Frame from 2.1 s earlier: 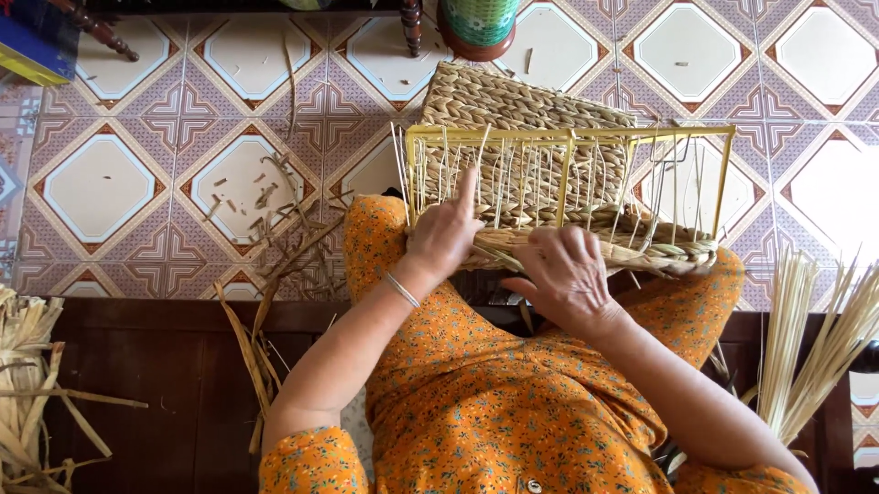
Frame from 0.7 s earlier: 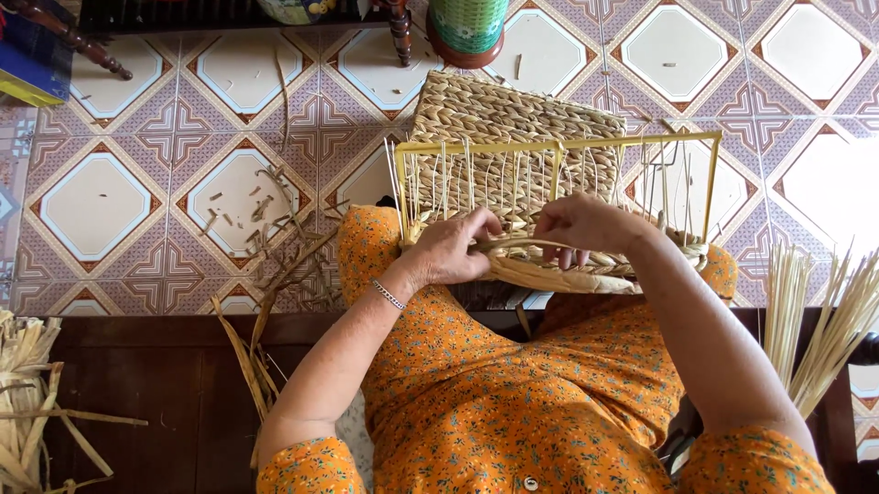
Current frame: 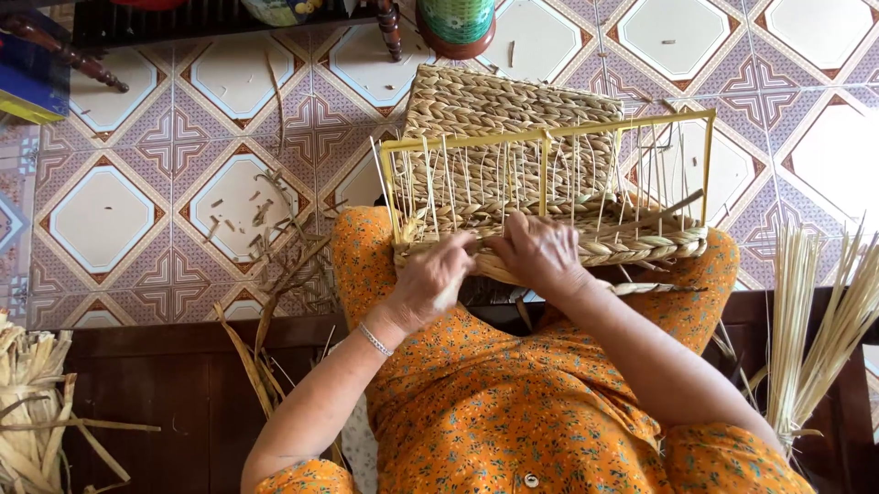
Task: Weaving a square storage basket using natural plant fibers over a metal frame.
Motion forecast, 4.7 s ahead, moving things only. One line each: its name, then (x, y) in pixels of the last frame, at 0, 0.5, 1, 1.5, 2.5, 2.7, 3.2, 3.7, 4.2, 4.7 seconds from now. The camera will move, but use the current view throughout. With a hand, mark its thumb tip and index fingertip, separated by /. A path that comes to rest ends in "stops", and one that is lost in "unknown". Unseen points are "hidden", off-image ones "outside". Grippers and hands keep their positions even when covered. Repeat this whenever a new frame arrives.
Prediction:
yellow metal basket frame with partly woven fibers: (547, 199) (541, 205) (509, 210) (495, 211) (527, 201) stops
black scissors: hidden hidden hidden hidden (751, 440) (751, 440) (665, 413) (700, 441) (641, 333) (630, 331)
long dried brown fiber strand: (244, 364) (244, 364) (244, 364) (201, 394) (634, 319) (772, 356) (785, 398) (655, 366) (632, 365) (626, 361)
left hand: (470, 250)/(465, 257) (467, 219)/(460, 199) (247, 326)/(246, 323) (240, 352)/(237, 353) (519, 293)/(520, 277) (547, 292)/(548, 282) (568, 285)/(570, 282) (585, 283)/(591, 276) (589, 260)/(594, 255) (588, 256)/(590, 260)
right hand: (488, 235)/(518, 237) (508, 251)/(540, 250) (509, 247)/(531, 248) (510, 253)/(522, 251) (538, 283)/(542, 285) (643, 314)/(637, 305) (647, 444)/(657, 436) (678, 429)/(697, 429) (602, 387)/(647, 317) (582, 370)/(628, 315)

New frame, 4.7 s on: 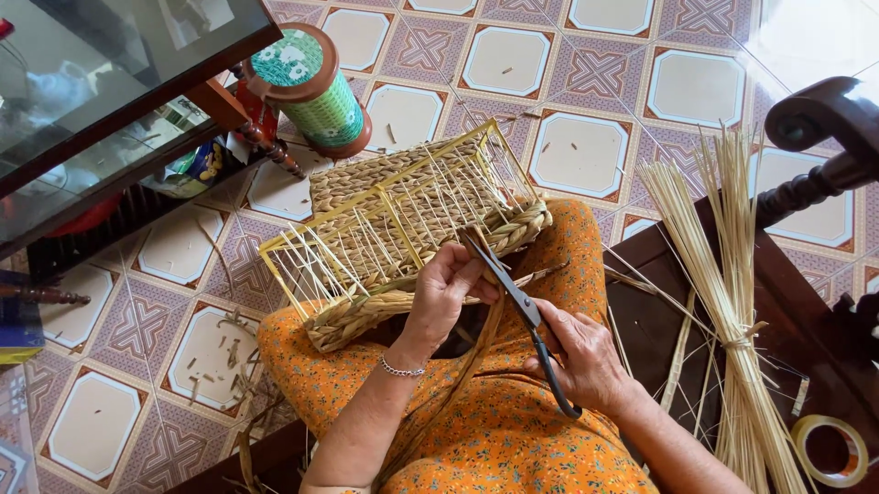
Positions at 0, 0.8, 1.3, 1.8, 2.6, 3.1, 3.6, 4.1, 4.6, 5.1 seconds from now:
black scissors: (527, 313) (552, 302) (684, 333) (642, 344) (391, 409) stops
long dried brown fiber strand: (470, 360) (488, 363) (445, 347) (490, 304) (498, 294) (504, 286) (500, 279) (510, 269) (491, 300) (460, 320)
left hand: (477, 262)/(482, 264) (504, 275)/(503, 282) (470, 253)/(474, 252) (501, 297)/(492, 287) (367, 294)/(358, 291) (355, 325)/(351, 312) (367, 289)/(359, 289) (384, 284)/(388, 285) (408, 334)/(395, 317) (383, 307)/(376, 312)
right hand: (519, 364)/(536, 295) (551, 346)/(556, 305) (669, 348)/(702, 332) (608, 303)/(605, 289) (556, 170)/(561, 160) (383, 305)/(391, 293) (398, 297)/(398, 288) (430, 307)/(435, 290) (393, 272)/(410, 267) (397, 288)/(412, 270)

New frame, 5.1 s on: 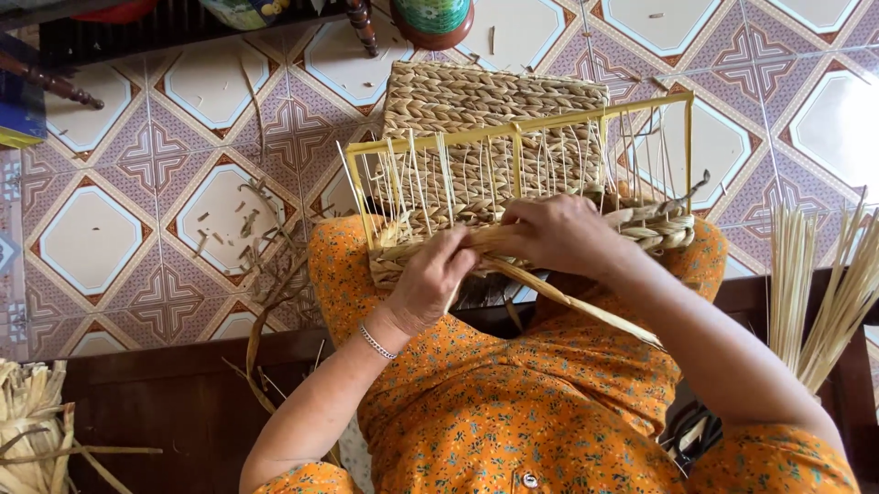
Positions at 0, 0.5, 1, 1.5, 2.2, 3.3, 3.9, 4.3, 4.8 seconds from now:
long dried brown fiber strand: (577, 305) (578, 332) (581, 303) (633, 300) (712, 257) (738, 242) (677, 284) (728, 321) (706, 311)
left hand: (480, 255)/(472, 258) (476, 224)/(467, 224) (479, 221)/(468, 218) (470, 225)/(447, 178) (481, 213)/(483, 193) (498, 238)/(498, 227) (491, 219)/(489, 226) (493, 216)/(505, 197) (514, 234)/(511, 211)
right hand: (497, 241)/(516, 228) (504, 247)/(531, 246) (538, 233)/(545, 229) (491, 252)/(494, 228) (525, 230)/(553, 227) (543, 235)/(549, 222) (522, 244)/(544, 243) (577, 267)/(568, 245) (545, 201)/(553, 193)

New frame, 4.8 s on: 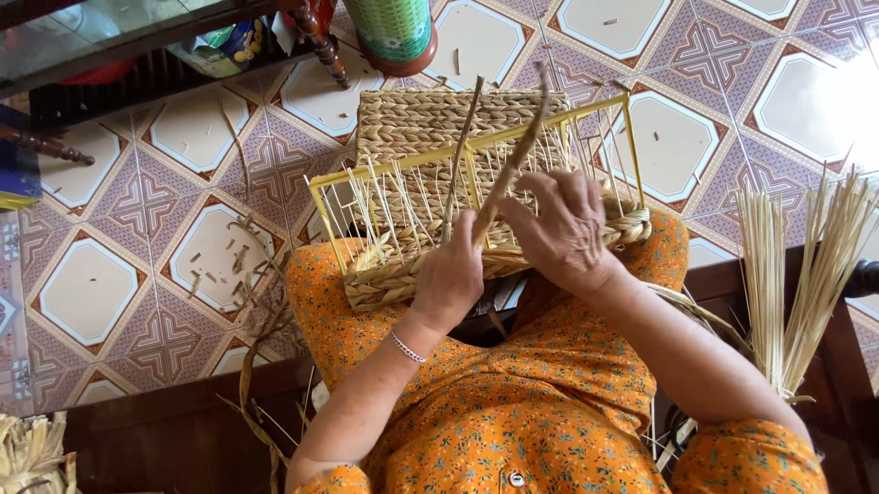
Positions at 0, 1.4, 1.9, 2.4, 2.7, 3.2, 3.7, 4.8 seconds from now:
long dried brown fiber strand: (673, 298) (641, 308) (552, 289) (555, 297) (518, 277) (524, 278) (530, 280) (570, 319)
left hand: (482, 244)/(477, 223) (491, 223)/(472, 237) (484, 220)/(474, 218) (486, 225)/(469, 212) (490, 243)/(492, 235) (493, 237)/(491, 232) (493, 242)/(497, 235) (483, 233)/(465, 208)
right hand: (500, 210)/(505, 202) (521, 208)/(514, 186) (549, 243)/(540, 257) (578, 235)/(565, 223) (516, 260)/(525, 226) (506, 241)/(520, 206) (532, 240)/(531, 235) (603, 257)/(628, 240)

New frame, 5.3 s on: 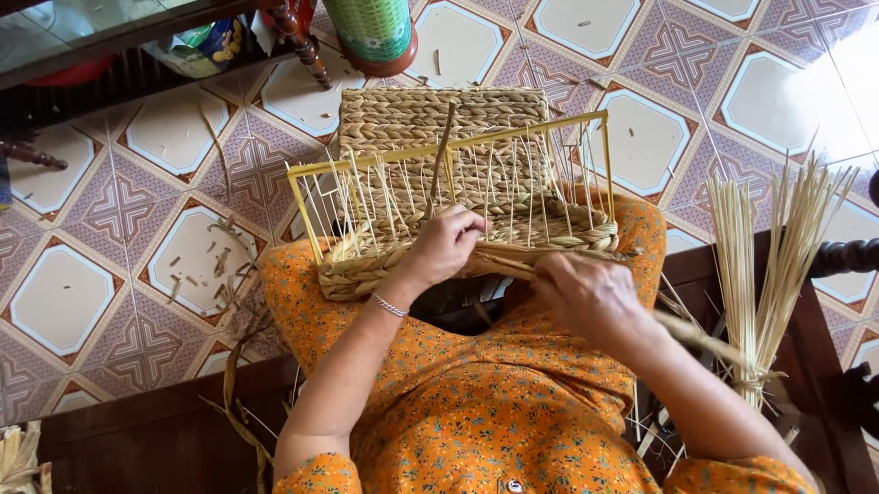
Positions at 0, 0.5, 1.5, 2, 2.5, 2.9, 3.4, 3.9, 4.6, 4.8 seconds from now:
long dried brown fiber strand: (666, 325) (617, 194) (636, 297) (548, 264) (608, 305) (545, 272) (533, 267) (560, 263) (567, 244) (567, 238)
left hand: (476, 233)/(479, 236) (503, 280)/(483, 270) (492, 232)/(478, 216) (507, 233)/(507, 236) (528, 281)/(505, 264) (511, 256)/(509, 243) (504, 232)/(495, 230) (509, 236)/(516, 229) (539, 257)/(526, 255) (528, 249)/(532, 222)
right hand: (536, 282)/(547, 270) (515, 221)/(524, 217) (518, 271)/(532, 243) (552, 266)/(560, 257) (552, 223)/(556, 223) (523, 249)/(550, 239) (535, 252)/(556, 245) (581, 282)/(583, 265) (582, 240)/(583, 247) (578, 235)/(579, 236)

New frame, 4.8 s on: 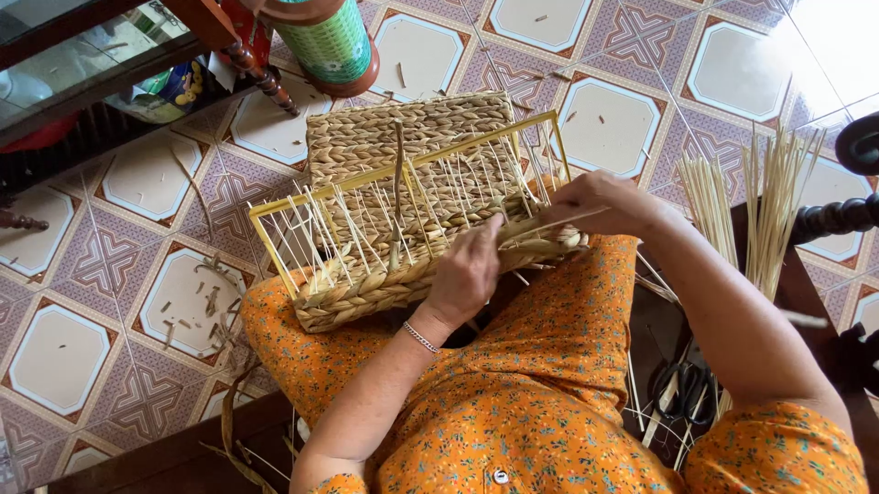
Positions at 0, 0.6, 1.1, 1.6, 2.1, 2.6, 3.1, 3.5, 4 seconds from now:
long dried brown fiber strand: (536, 226) (708, 230) (670, 214) (686, 266) (691, 257) (617, 268) (539, 259) (535, 258) (543, 245)
left hand: (496, 245)/(496, 217) (499, 252)/(495, 249) (490, 260)/(482, 249) (494, 221)/(476, 196) (499, 251)/(512, 221) (514, 238)/(511, 237) (502, 248)/(501, 243) (491, 217)/(483, 204) (275, 310)/(255, 306)
right hand: (544, 222)/(548, 223) (536, 221)/(554, 213) (509, 237)/(537, 226) (536, 264)/(541, 237) (544, 241)/(537, 226) (541, 227)/(550, 230) (522, 231)/(550, 224) (534, 228)/(561, 226) (539, 214)/(565, 215)

